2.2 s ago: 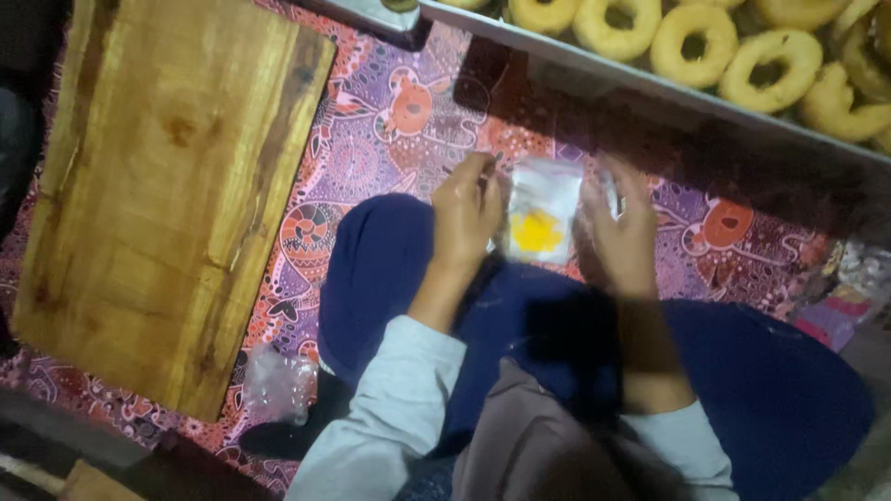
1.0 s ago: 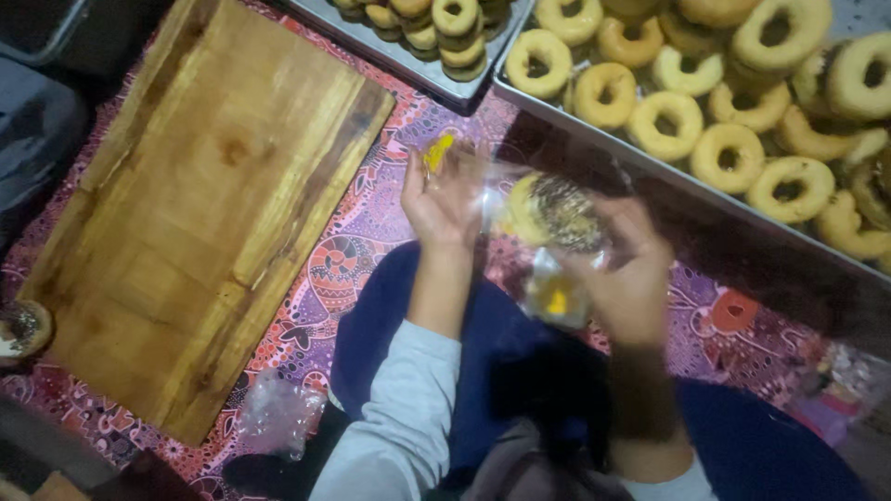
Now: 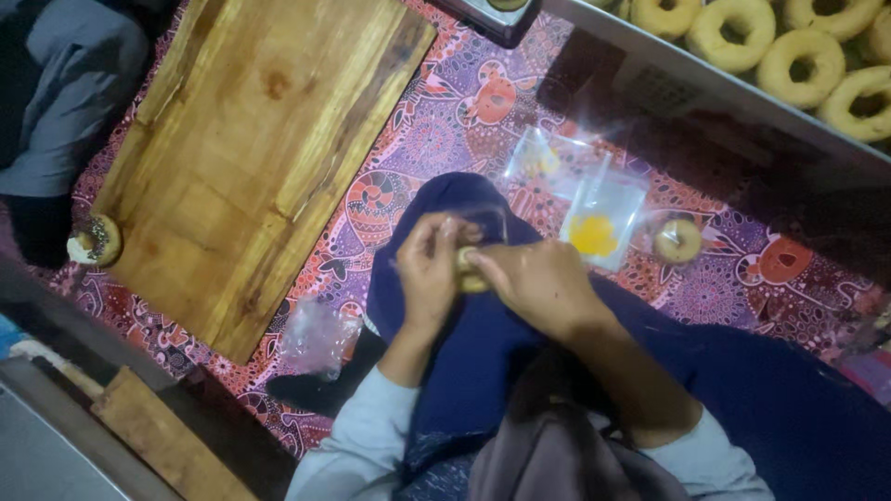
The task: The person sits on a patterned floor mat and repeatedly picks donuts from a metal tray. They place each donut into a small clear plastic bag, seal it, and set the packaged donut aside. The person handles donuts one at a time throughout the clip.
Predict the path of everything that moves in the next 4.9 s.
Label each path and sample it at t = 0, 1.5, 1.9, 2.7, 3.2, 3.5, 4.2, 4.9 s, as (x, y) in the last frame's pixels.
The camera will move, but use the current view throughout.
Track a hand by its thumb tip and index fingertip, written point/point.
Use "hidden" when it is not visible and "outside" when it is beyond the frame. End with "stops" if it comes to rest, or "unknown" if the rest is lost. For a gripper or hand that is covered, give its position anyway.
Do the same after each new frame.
chocolate sprinkle donut: (472, 269) (500, 268) (489, 286) (519, 233) (692, 230) (696, 240) (871, 464) (784, 276)
clear bag with yellow logo: (472, 262) (501, 262) (490, 280) (519, 233) (692, 230) (696, 240) (865, 457) (784, 276)
packaged donut: (677, 239) (677, 239) (677, 239) (677, 239) (724, 298) (759, 341) (872, 479) (863, 275)
left hand: (455, 223)/(464, 222) (471, 228)/(473, 218) (467, 243)/(465, 235) (503, 257)/(499, 262) (674, 227)/(654, 214) (696, 234)/(671, 217) (827, 453)/(843, 446) (681, 257)/(682, 234)
right hand: (480, 270)/(483, 266) (523, 229)/(528, 203) (510, 250)/(506, 240) (558, 251)/(554, 245) (724, 211)/(734, 219) (736, 231)/(725, 219) outside (890, 322)/outside

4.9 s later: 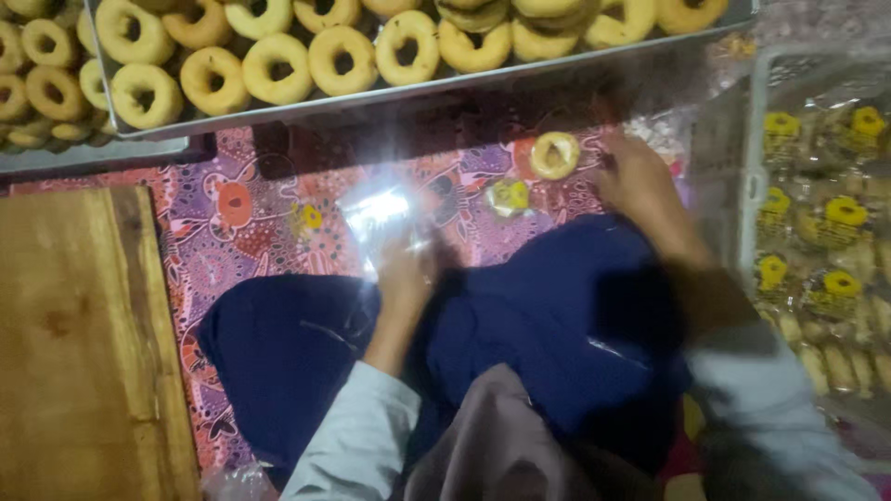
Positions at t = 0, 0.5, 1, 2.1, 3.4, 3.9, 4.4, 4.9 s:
chocolate sprinkle donut: (508, 196) (489, 196) (504, 257) (855, 385) (853, 391) (853, 391) (853, 391) hidden
clear bag with yellow logo: (508, 196) (489, 196) (504, 257) (855, 385) (853, 391) (853, 391) (853, 391) hidden
packaged donut: (555, 154) (549, 152) (527, 239) (841, 360) hidden hidden hidden hidden
clear bag with yellow logo: hidden hidden hidden hidden hidden (497, 239) (399, 203) (323, 179)
left hand: (433, 239)/(422, 220) (496, 218)/(485, 174) (477, 254)/(494, 235) (550, 259)/(545, 238) (501, 208)/(504, 204) (465, 247)/(462, 232) (401, 197)/(369, 172) (256, 181)/(292, 162)
right hand: (594, 174)/(606, 132) (536, 165)/(555, 148) (539, 262)/(557, 228) (800, 366)/(879, 343) (788, 327)/(826, 312) (542, 265)/(530, 246) (434, 270)/(410, 244) (435, 15)/outside

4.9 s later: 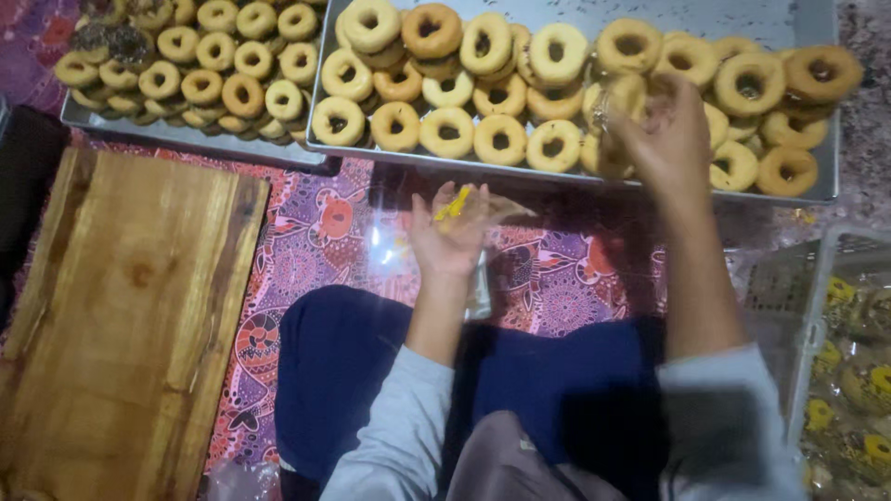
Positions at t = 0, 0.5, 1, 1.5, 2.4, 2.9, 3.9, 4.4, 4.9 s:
chocolate sprinkle donut: (615, 106) (494, 251) (489, 237) (471, 265) (460, 255) (395, 383) (408, 377) (379, 364) (593, 382)
clear bag with yellow logo: (462, 209) (449, 204) (437, 210) (418, 243) (443, 280) (366, 401) (387, 388) (372, 375) (635, 398)
left hand: (412, 195)/(446, 189) (417, 206)/(442, 184) (429, 222)/(450, 205) (383, 222)/(387, 206) (479, 357)/(460, 317) (346, 387)/(355, 381) (349, 368)/(363, 360) (347, 392)/(350, 402) (433, 243)/(426, 238)
right hand: (609, 121)/(657, 76) (488, 293)/(515, 242) (488, 292)/(497, 254) (482, 316)/(483, 275) (459, 306)/(466, 263) (361, 418)/(359, 412) (405, 355)/(381, 360) (393, 363)/(403, 368) (626, 400)/(622, 374)

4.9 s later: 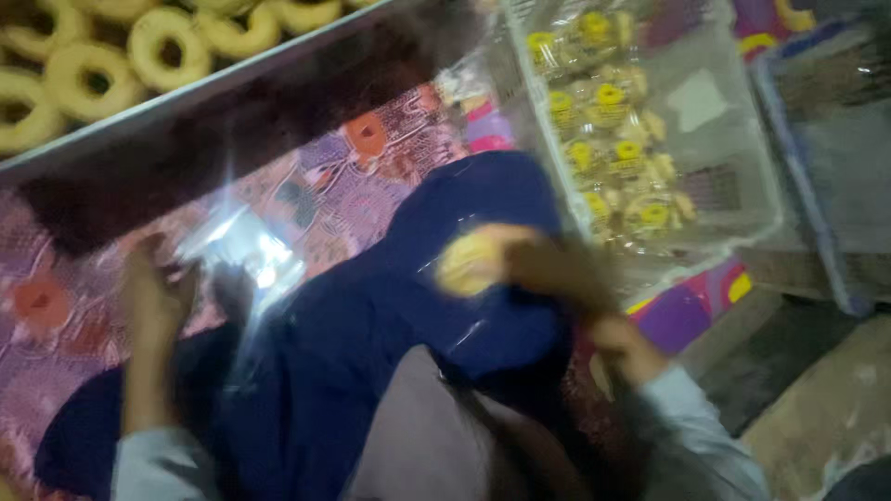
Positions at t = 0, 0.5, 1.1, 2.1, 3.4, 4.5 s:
chocolate sprinkle donut: outside outside outside outside outside (244, 170)
clear bag with yellow logo: hidden hidden (325, 191) (313, 181) (214, 129) (169, 178)
left hand: (212, 230)/(201, 229) (196, 200)/(187, 195) (307, 208)/(301, 201) (299, 187)/(296, 183) (144, 126)/(173, 104) (236, 176)/(249, 134)
right hand: (461, 272)/(452, 250) (642, 264)/(629, 242) (349, 183)/(339, 136) (345, 166)/(321, 148) (339, 9)/outside (236, 202)/(194, 149)

